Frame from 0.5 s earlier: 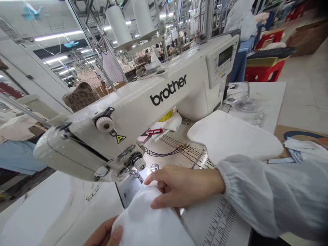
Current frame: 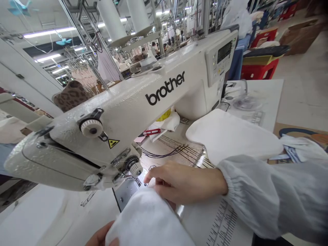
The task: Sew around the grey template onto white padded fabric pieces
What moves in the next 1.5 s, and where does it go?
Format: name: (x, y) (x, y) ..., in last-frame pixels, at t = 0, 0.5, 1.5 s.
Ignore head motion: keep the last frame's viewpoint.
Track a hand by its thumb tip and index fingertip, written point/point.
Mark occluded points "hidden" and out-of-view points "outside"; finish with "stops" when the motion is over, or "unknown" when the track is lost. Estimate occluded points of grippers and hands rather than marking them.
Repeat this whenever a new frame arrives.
white padded fabric piece: (148, 224) outside outside
right hand: (159, 187)/(143, 188) (151, 213)/(144, 199) (129, 231)/outside

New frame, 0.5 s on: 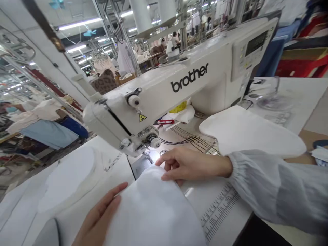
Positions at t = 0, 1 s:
white padded fabric piece: (154, 213) (117, 245)
right hand: (162, 179)/(156, 170) (146, 183)/(150, 195)

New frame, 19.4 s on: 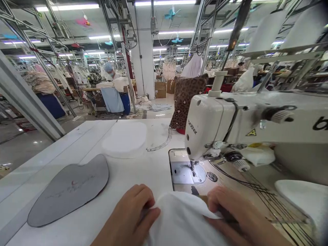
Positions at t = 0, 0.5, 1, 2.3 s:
white padded fabric piece: (184, 227) (187, 225) (194, 228) outside
right hand: (213, 215)/(217, 220) (215, 213)/(202, 203) (215, 211)/(210, 208) unknown

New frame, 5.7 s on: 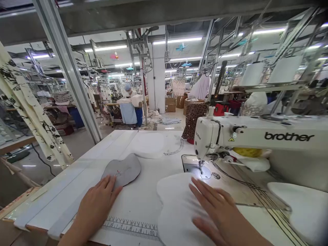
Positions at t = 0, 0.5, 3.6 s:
grey template: (121, 172) (119, 174) (188, 194)
right hand: (196, 220)/(188, 188) (181, 199)/(185, 174) (200, 195)/(201, 180)

